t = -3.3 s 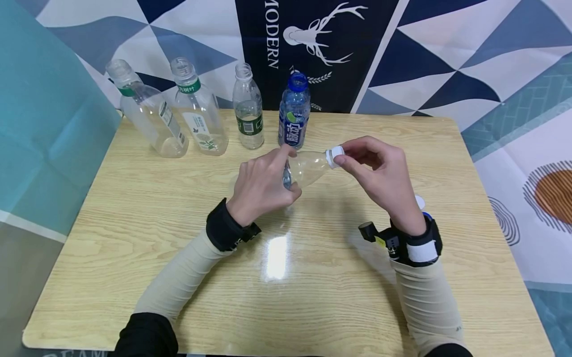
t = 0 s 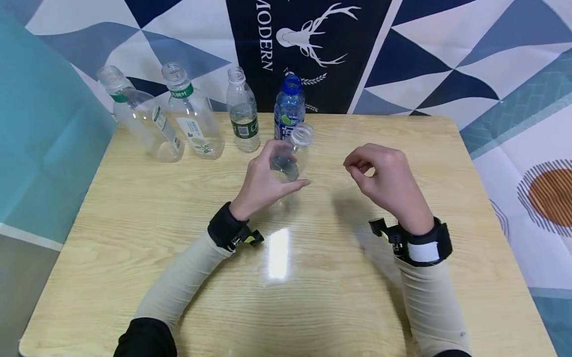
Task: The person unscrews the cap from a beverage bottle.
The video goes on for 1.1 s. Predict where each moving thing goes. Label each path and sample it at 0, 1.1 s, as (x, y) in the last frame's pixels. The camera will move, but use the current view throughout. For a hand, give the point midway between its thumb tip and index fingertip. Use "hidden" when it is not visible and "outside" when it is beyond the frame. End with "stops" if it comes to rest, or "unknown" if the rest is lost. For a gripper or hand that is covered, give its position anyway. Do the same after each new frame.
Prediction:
clear plastic bottle with blue label: (287, 162) (337, 105)
left hand: (308, 164) (348, 110)

